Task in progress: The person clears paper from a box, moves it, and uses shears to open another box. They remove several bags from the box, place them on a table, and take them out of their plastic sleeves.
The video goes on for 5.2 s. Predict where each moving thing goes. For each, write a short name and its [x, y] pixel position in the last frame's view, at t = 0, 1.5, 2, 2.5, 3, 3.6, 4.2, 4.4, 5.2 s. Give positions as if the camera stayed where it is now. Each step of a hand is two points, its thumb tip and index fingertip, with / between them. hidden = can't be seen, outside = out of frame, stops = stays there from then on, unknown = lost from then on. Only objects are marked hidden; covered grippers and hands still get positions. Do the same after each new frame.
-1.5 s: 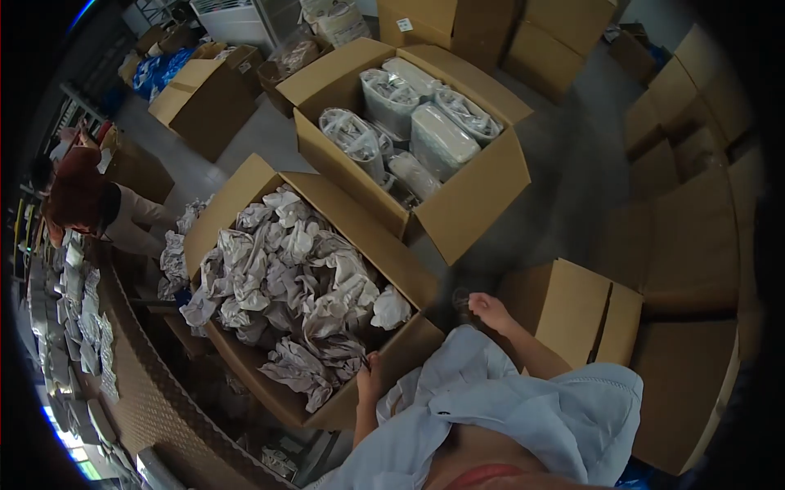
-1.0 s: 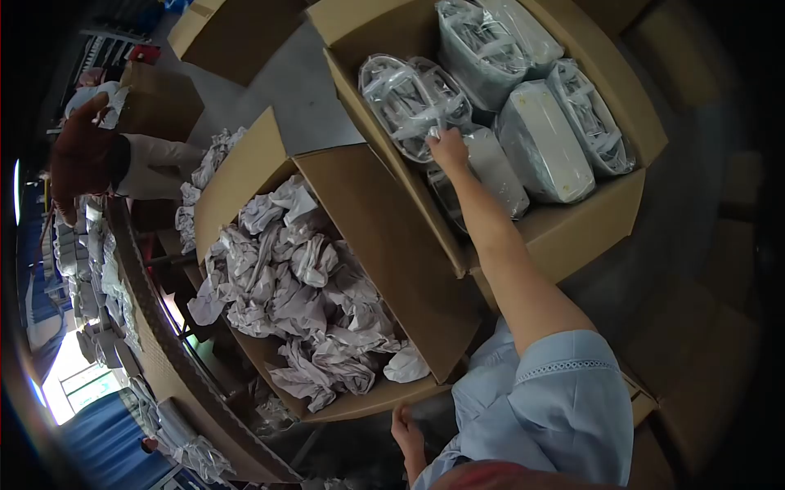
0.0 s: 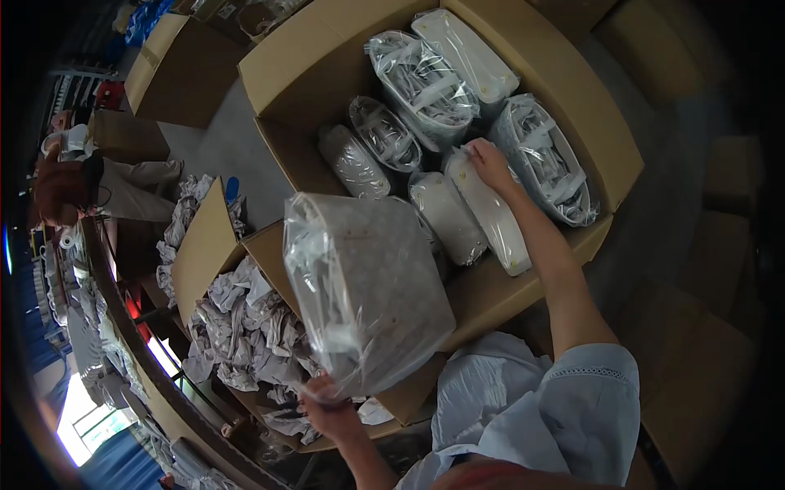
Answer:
plastic-wrapped pale patterned handbag: [365, 292] outside outside outside outside outside outside outside outside
plastic-wrapped pale patterned handbag: [491, 211] outside outside outside outside outside outside [226, 488] outside
plastic-wrapped pale patterned handbag: [423, 88] outside outside outside outside outside outside stops
left hand: [299, 394]/[314, 392] outside outside outside outside outside outside outside outside
right hand: [466, 154]/[466, 148] outside outside outside outside outside outside outside/[248, 489] outside

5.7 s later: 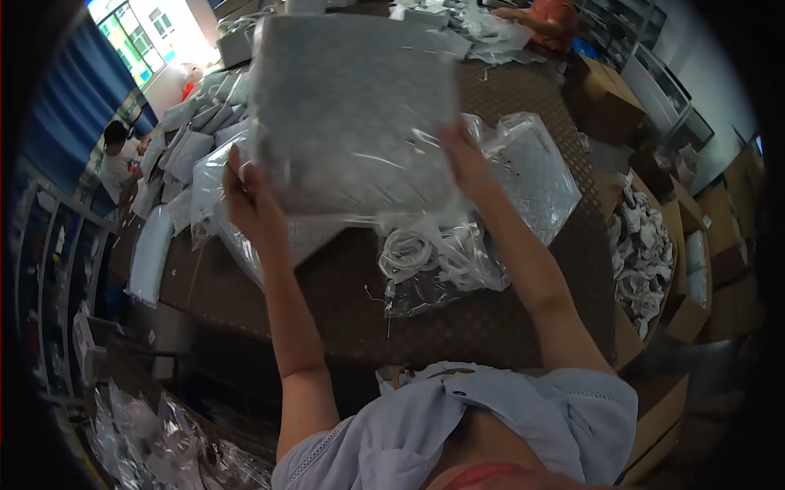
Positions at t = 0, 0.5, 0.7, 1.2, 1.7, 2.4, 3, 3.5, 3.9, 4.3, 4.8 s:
small black shears: hidden hidden hidden [411, 294] [247, 282] [242, 188] hidden hidden hidden [659, 321] [674, 315]
plastic-wrapped pale patterned handbag: [356, 119] [305, 135] [346, 120] [346, 120] [346, 120] [346, 120] hidden hidden hidden hidden hidden
plastic-wrapped pale patterned handbag: [534, 175] [534, 175] [534, 175] [592, 201] [301, 152] [280, 130] [329, 155] stops
left hand: [255, 167]/[237, 150] [297, 162]/[289, 147] [426, 186]/[425, 172] [425, 277]/[427, 265] [279, 271]/[264, 254] [270, 182]/[267, 164] [601, 292]/[601, 274] [641, 368]/[642, 364] [638, 344]/[631, 343] [664, 322]/[658, 325] [668, 316]/[663, 321]
right hand: [443, 128]/[438, 114] [498, 205]/[522, 166] [462, 183]/[477, 143] [601, 172]/[605, 192] [355, 255]/[381, 229] [417, 221]/[416, 214] [563, 417]/[561, 417] [599, 422]/[595, 421] [651, 390]/[647, 390] [681, 365]/[680, 367] [701, 301]/[706, 300]

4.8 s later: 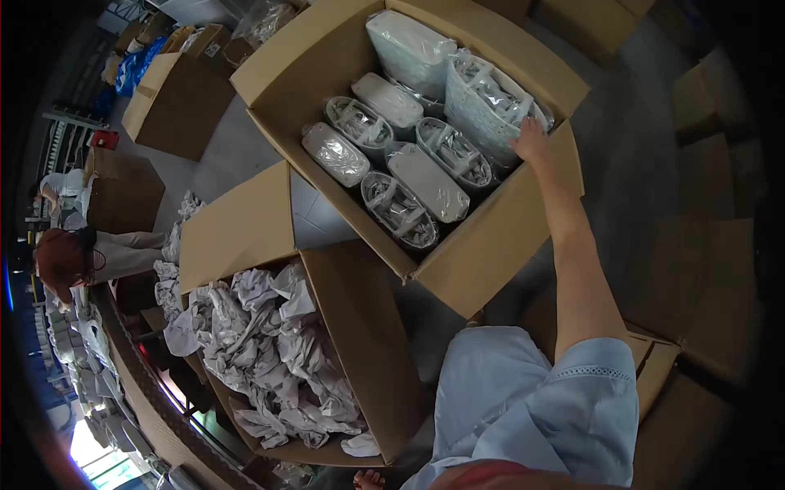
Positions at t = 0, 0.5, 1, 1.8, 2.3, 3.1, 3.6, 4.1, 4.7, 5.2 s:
small black shears: [351, 462] [359, 456] hidden hidden [401, 421] outside hidden hidden hidden outside
plastic-wrapped pale patterned handbag: [493, 108] [462, 146] [353, 372] [407, 283] [434, 304] outside outside outside outside outside
plastic-wrapped pale patterned handbag: [412, 49] [412, 49] [412, 49] [410, 48] [429, 88] [284, 449] outside outside outside outside
left hand: [350, 455]/[358, 452] [354, 444]/[359, 437] [391, 434]/[402, 408] [383, 284]/[389, 290] [393, 401]/[413, 396] unknown
right hand: [513, 140]/[525, 119] [465, 135]/[480, 137] [423, 438]/[432, 424] [437, 50]/[438, 33] [409, 47]/[411, 54] outside unknown

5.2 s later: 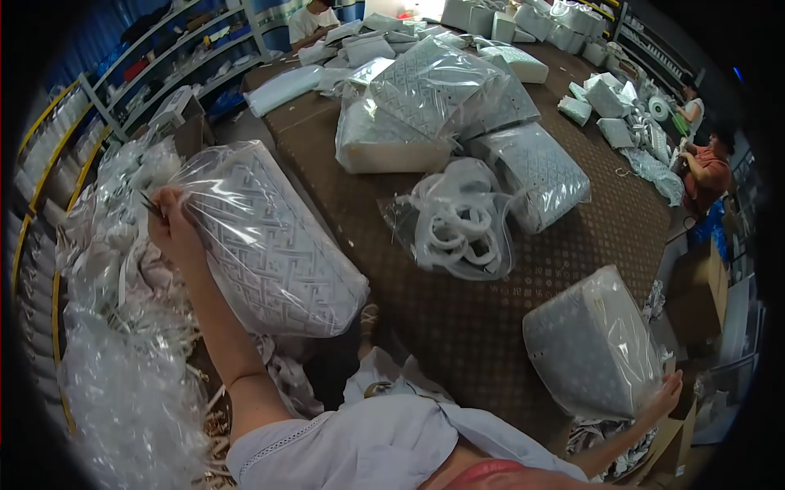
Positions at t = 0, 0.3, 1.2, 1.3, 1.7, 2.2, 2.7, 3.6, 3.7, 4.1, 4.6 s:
small black shears: [152, 205] [212, 150] [318, 85] [317, 84] [324, 32] [329, 82] [359, 118] outside hidden hidden hidden
plastic-wrapped pale patterned handbag: [270, 243] [293, 112] [306, 101] stops
plastic-wrapped pale patterned handbag: [594, 345] [577, 323] [534, 153] [518, 93] [369, 27] [373, 60] stops
left hand: [163, 191]/[176, 194] [262, 47]/[264, 54] [326, 75]/[335, 72] [324, 73]/[334, 69] [332, 26]/[334, 17] [332, 75]/[337, 73] [363, 123]/[375, 128] outside unknown
right hand: [679, 373]/[668, 378] [657, 373]/[643, 382] [618, 123]/[618, 92] [595, 33]/[604, 14] [388, 28]/[374, 16] [389, 90]/[388, 78] [351, 140]/[354, 138] [275, 381]/[273, 375] [258, 400]/[257, 394] [275, 435]/[272, 426] [408, 455]/[405, 445]

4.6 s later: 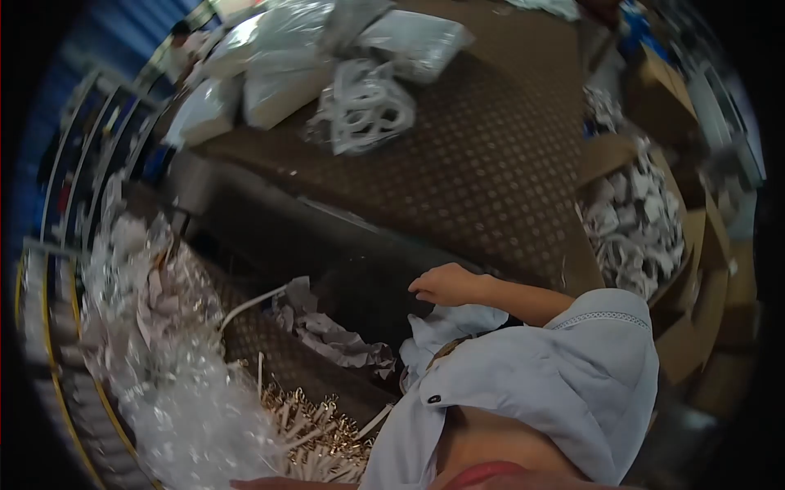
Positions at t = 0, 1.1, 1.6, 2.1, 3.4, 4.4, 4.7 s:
plastic-wrapped pale patterned handbag: hidden hidden hidden hidden [689, 304] [689, 294] [708, 289]
left hand: [233, 439]/[217, 448] [621, 311]/[626, 295] [618, 323]/[615, 306] [621, 298]/[614, 291] [672, 342]/[666, 337] [701, 313]/[701, 305] [713, 308]/[715, 300]
right hand: [420, 297]/[415, 291] [553, 409]/[550, 406] [586, 461]/[582, 460] [632, 430]/[629, 429] [692, 335]/[682, 341] [694, 298]/[693, 299] [716, 307]/[716, 306]

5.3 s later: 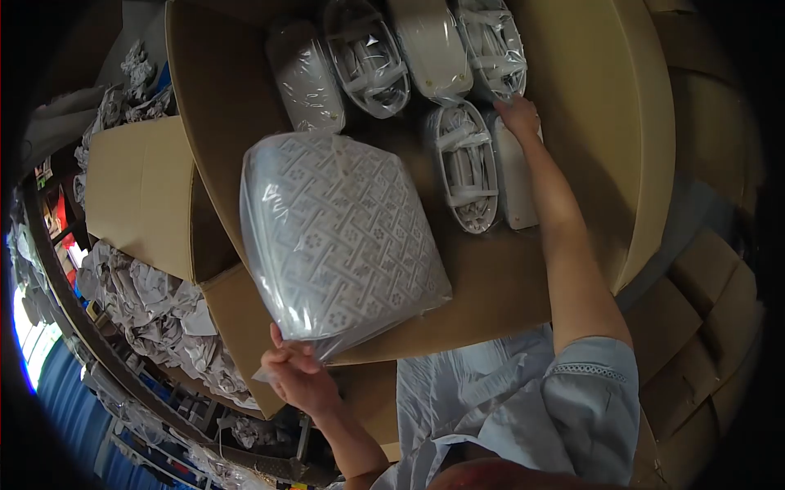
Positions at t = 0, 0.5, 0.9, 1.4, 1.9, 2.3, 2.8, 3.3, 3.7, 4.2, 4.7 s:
plastic-wrapped pale patterned handbag: [341, 239] [315, 263] [266, 293] [205, 333] [153, 368] [169, 395] [192, 399] [220, 413] [256, 477] outside outside
plastic-wrapped pale patterned handbag: [493, 47] [489, 42] [594, 116] [529, 199] [349, 406] [339, 419] [342, 411] [337, 427] outside outside outside
plastic-wrapped pale patterned handbag: [515, 178] [515, 178] [515, 178] [515, 178] [515, 178] [505, 145] [479, 144] [488, 160] [513, 300] outside outside
plastic-wrapped pale patterned handbag: [465, 165] [465, 165] [465, 165] [465, 165] [465, 165] [465, 165] [410, 183] [418, 185] [425, 242] outside outside
left hand: [273, 363]/[291, 356] [239, 431]/[260, 413] [360, 460]/[280, 416] [311, 395]/[310, 368] [196, 431]/[201, 420] [206, 459]/[206, 449] [221, 472]/[217, 464] outside outside outside outside
right hand: [502, 102]/[515, 97] [522, 97]/[520, 102] [479, 454]/[495, 446] [616, 365]/[609, 335] [518, 128]/[517, 117] [463, 118]/[469, 113] [393, 152]/[414, 142] [443, 149]/[452, 151] [519, 229]/[537, 227] outside outside

